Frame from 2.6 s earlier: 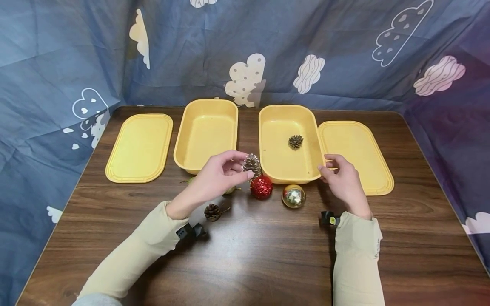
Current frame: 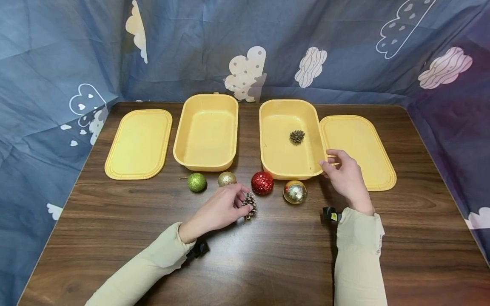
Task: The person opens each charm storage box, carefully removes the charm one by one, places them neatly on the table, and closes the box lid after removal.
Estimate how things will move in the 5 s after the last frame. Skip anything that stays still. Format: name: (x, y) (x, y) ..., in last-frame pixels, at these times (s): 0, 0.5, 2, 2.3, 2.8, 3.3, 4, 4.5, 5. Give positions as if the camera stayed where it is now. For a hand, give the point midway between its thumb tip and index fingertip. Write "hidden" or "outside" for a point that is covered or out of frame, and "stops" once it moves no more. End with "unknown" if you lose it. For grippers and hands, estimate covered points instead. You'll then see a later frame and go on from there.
left hand: (258, 202) (259, 204) (258, 204) (258, 204) (255, 200) (257, 191) (274, 153) (297, 126) (307, 124)

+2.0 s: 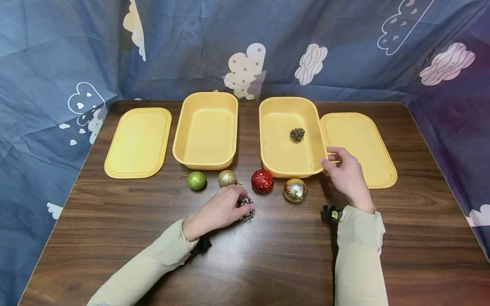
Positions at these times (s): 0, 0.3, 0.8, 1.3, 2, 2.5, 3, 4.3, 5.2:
brown pine cone: (297, 134) (297, 134) (297, 134) (297, 134) (297, 134) (297, 134) (297, 134) (297, 139) (294, 145)
left hand: (258, 202) (258, 203) (255, 199) (257, 190) (274, 151) (297, 124) (308, 122) (307, 139) (303, 149)

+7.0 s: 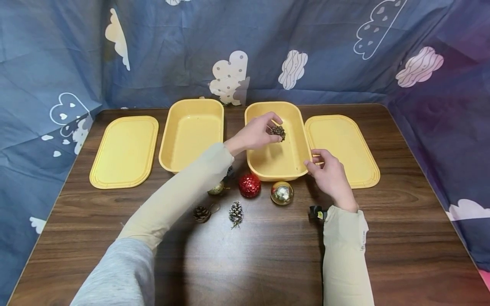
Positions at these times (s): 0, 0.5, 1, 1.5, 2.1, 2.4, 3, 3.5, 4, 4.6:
brown pine cone: (277, 133) (276, 125) (272, 121) (264, 124) (260, 141) (259, 152) (258, 172) (261, 180) (265, 196) (267, 208)
left hand: (289, 131) (286, 124) (282, 120) (274, 121) (268, 140) (267, 151) (266, 172) (269, 180) (274, 196) (278, 206)

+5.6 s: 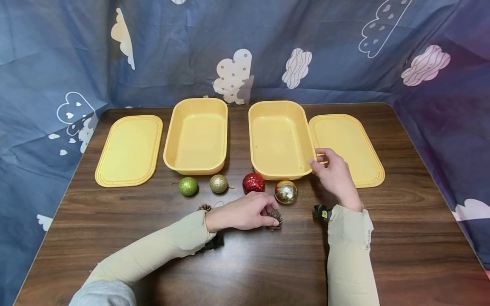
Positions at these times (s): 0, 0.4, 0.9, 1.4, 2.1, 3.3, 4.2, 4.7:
left hand: (285, 218) (284, 217) (284, 219) (285, 216) (285, 214) (267, 157) (260, 151) (261, 151)
right hand: (320, 155) (320, 155) (320, 154) (320, 154) (320, 155) (321, 155) (321, 155) (367, 162)

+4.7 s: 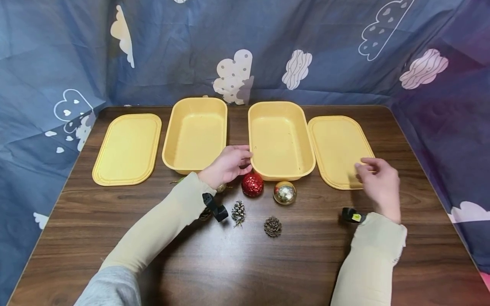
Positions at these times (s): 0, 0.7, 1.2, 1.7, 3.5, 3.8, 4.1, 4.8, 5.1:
yellow plastic box lid: (342, 151) (344, 152) (345, 152) (346, 154) hidden (345, 137) (346, 134) (346, 124) (344, 122)
right hand: (366, 163) (379, 187) stops

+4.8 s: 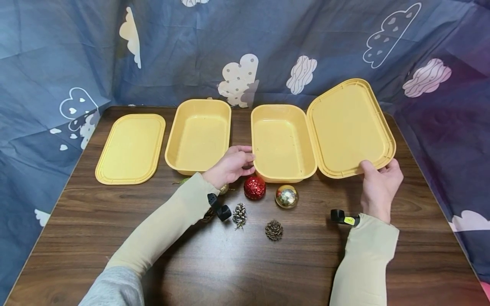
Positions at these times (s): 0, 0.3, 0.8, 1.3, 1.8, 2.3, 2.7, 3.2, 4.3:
yellow plastic box lid: (350, 129) (349, 128) (348, 126) (340, 123) (334, 121) (329, 121) (323, 121) (314, 122) (296, 125)
right hand: (375, 159) (375, 158) (374, 155) (364, 154) (356, 152) (349, 153) (344, 155) (333, 156) (312, 160)

